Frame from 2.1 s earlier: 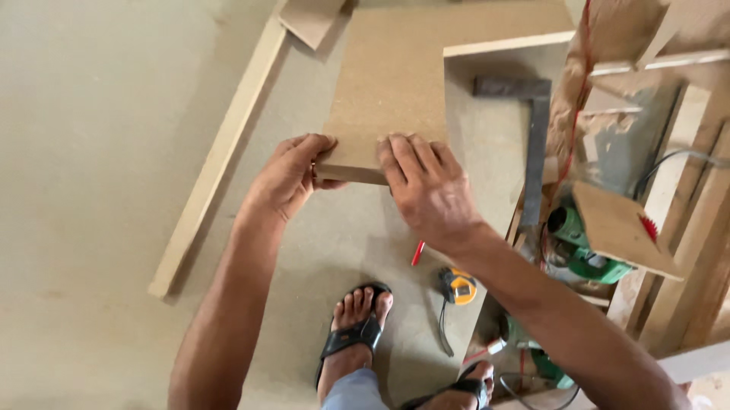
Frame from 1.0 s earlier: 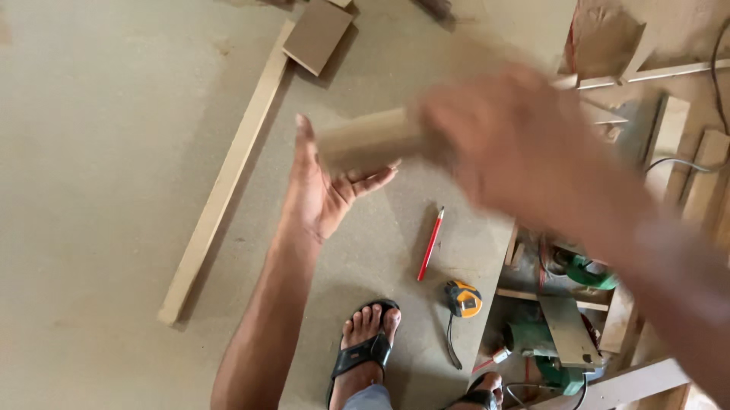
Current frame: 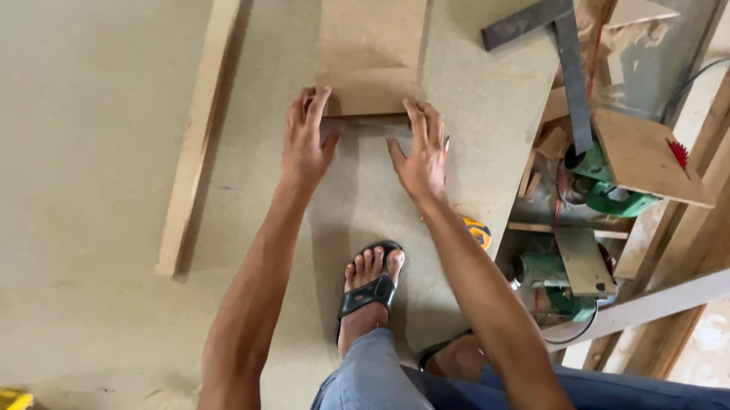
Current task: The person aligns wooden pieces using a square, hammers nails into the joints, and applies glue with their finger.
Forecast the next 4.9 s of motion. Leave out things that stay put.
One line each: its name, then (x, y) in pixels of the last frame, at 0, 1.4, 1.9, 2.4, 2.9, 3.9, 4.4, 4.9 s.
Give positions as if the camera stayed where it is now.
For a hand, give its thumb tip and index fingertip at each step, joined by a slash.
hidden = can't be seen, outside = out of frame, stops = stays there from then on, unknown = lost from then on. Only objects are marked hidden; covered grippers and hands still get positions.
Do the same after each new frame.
L-shaped MDF board: (374, 34) (391, 63) (398, 12) stops
small rectangular MDF block: (371, 93) (387, 97) (390, 102) (385, 93) (364, 106) (252, 229) (206, 179) (219, 218)
ball-peen hammer: hidden hidden hidden hidden hidden outside outside (282, 59)
long wooden strip: (200, 125) (200, 125) (200, 125) (200, 125) (200, 125) (200, 125) (107, 149) (126, 93)
left hand: (337, 133)/(326, 88) (341, 118)/(350, 94) (343, 124)/(347, 96) (342, 118)/(342, 87) (275, 191)/(259, 168) (298, 230)/(261, 222) (237, 200)/(218, 193) (255, 247)/(235, 242)
right hand: (390, 140)/(410, 100) (422, 130)/(423, 115) (421, 134)/(424, 117) (418, 128)/(421, 109) (382, 143)/(377, 87) outside outside (289, 105)/(290, 89)

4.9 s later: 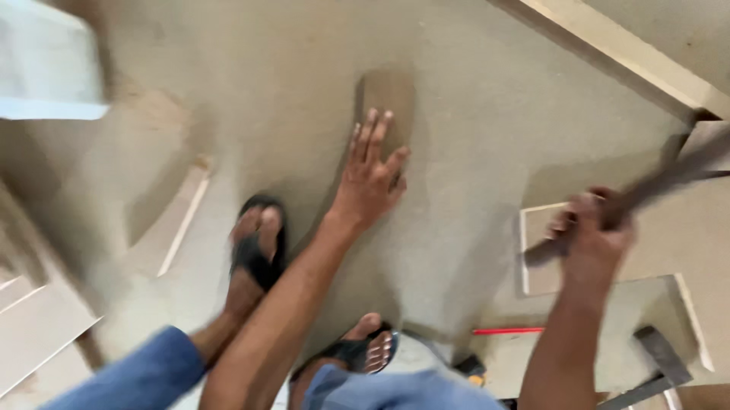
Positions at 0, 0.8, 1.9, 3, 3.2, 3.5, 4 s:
small rectangular MDF block: (388, 105) (365, 125) stops
ball-peen hammer: (639, 194) (446, 128) (448, 118) (433, 135) (432, 138) (431, 132) (424, 129)
steel nail: hidden hidden hidden (290, 102) (311, 89) (351, 79) (354, 79)
left hand: (398, 174)/(402, 154) (53, 19)/(58, 14) (268, 98)/(268, 96) (283, 99)/(276, 96) (314, 92)/(307, 88) (350, 84)/(345, 77) (352, 84)/(348, 75)
right hand: (584, 197)/(596, 193) (437, 152)/(459, 152) (438, 136)/(458, 133) (436, 122)/(427, 130) (428, 125)/(426, 133) (424, 127)/(426, 130) (418, 134)/(420, 131)

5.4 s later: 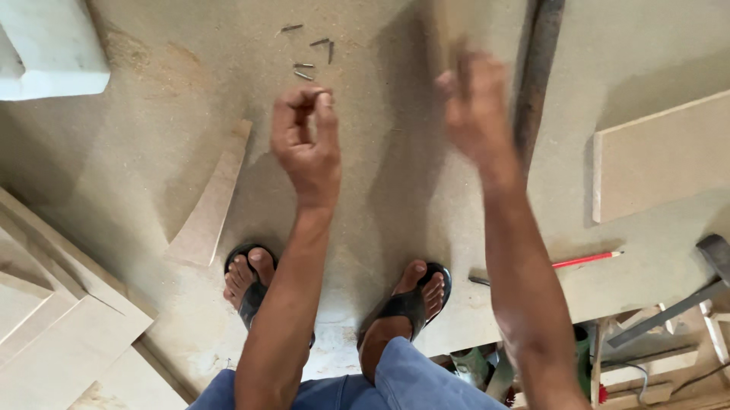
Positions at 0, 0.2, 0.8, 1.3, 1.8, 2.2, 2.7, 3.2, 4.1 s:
small rectangular MDF block: (447, 46) (345, 181) (451, 50) (458, 22) stops
ball-peen hammer: (538, 68) (538, 68) (538, 68) (539, 72) (547, 74) (502, 66) (502, 64) (513, 34) (563, 36)
steel nail: (319, 91) (255, 91) (396, 76) outside (446, 4) (440, 5) (438, 12) outside outside
left hand: (324, 98)/(319, 93) (244, 94)/(243, 94) (387, 82)/(380, 76) (432, 8)/outside (433, 16)/(429, 5) (429, 20)/(429, 7) (425, 18)/(421, 0) (441, 99)/(459, 68) (424, 99)/(447, 75)
right hand: (442, 75)/(450, 49) (376, 221)/(369, 177) (408, 112)/(451, 67) (506, 118)/(547, 84) (517, 124)/(538, 103) (498, 135)/(519, 124) (494, 131)/(515, 121) (504, 92)/(525, 87) (513, 87)/(516, 96)

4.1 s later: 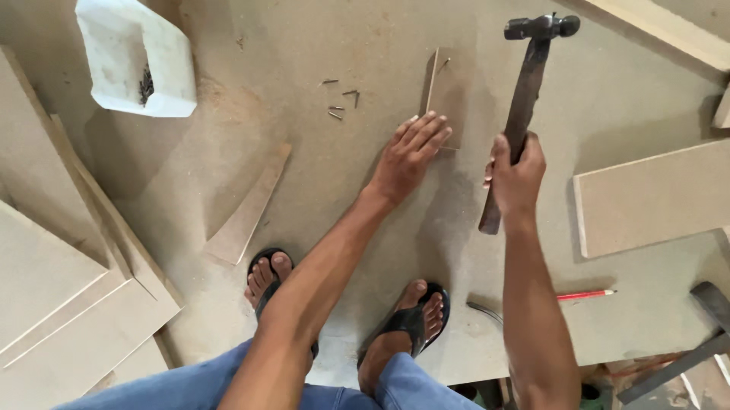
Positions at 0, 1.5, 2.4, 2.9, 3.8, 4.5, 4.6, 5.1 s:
ball-peen hammer: (525, 102) (510, 145) (517, 154) (487, 167) (480, 167) (515, 130) (513, 127) (508, 130)
steel nail: (336, 108) (436, 116) (440, 121) (434, 123) (426, 132) stops
left hand: (425, 150)/(443, 132) (428, 121)/(424, 115) (434, 129)/(430, 121) (432, 129)/(430, 122) (438, 142)/(416, 90) (436, 141)/(434, 121) (433, 144)/(429, 125) (314, 100)/(316, 90)
right hand: (495, 142)/(499, 149) (493, 151)/(491, 162) (496, 195)/(509, 191) (480, 211)/(499, 201) (475, 208)/(485, 207) (493, 154)/(497, 163) (495, 142)/(496, 158) (492, 140)/(490, 151)

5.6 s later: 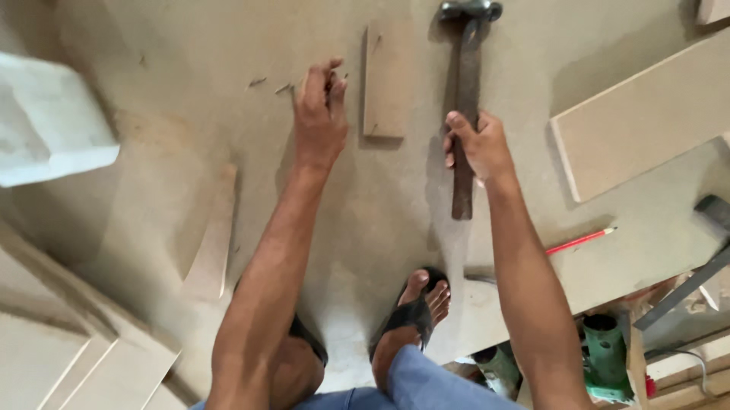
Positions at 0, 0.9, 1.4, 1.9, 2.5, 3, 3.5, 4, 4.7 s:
ball-peen hammer: (467, 97) (467, 90) (464, 82) (463, 70) (584, 61) (472, 60) (486, 66) (482, 70) (476, 80)
steel nail: (344, 76) (401, 18) (401, 16) (402, 23) (410, 10) stops
steel nail: (290, 85) (290, 85) (290, 85) (290, 85) (290, 85) (290, 85) (290, 85) (290, 85) (369, 83)
left hand: (341, 77)/(338, 67) (403, 28)/(395, 20) (399, 29)/(395, 20) (400, 39)/(395, 24) (422, 74)/outside (430, 56)/outside (294, 109)/(281, 90) (270, 85)/(260, 68) (372, 93)/(367, 82)
right hand: (450, 113)/(452, 126) (448, 108)/(448, 121) (451, 111)/(460, 118) (460, 116)/(480, 101) (508, 131)/(500, 146) (452, 104)/(463, 116) (466, 85)/(468, 98) (465, 83)/(468, 95) (458, 85)/(460, 100)

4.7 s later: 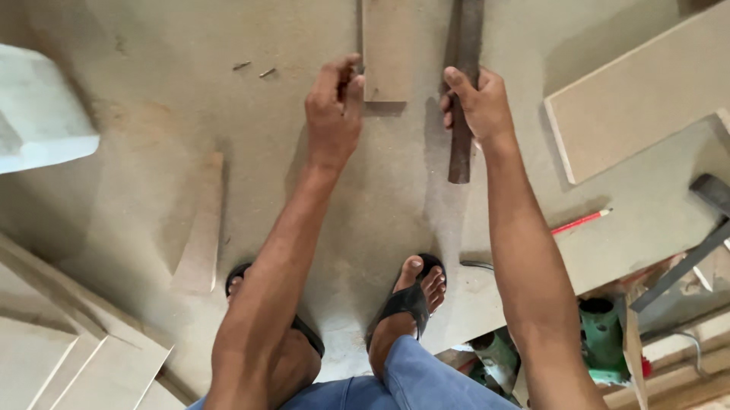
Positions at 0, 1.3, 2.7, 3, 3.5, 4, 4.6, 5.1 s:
ball-peen hammer: (467, 63) (467, 95) (451, 104) (478, 66) (481, 67) (480, 61) (477, 73) (473, 74)
steel nail: (357, 66) (399, 72) (395, 86) stops
left hand: (361, 78)/(354, 66) (396, 79)/(396, 71) (412, 96)/(373, 30) (397, 97)/(370, 49) outside outside (314, 93)/(315, 94) (296, 90)/(293, 80)
right hand: (448, 68)/(451, 84) (465, 144)/(479, 130) (446, 145)/(457, 144) (463, 82)/(462, 98) (466, 80)/(461, 98) (464, 75)/(460, 93) stops

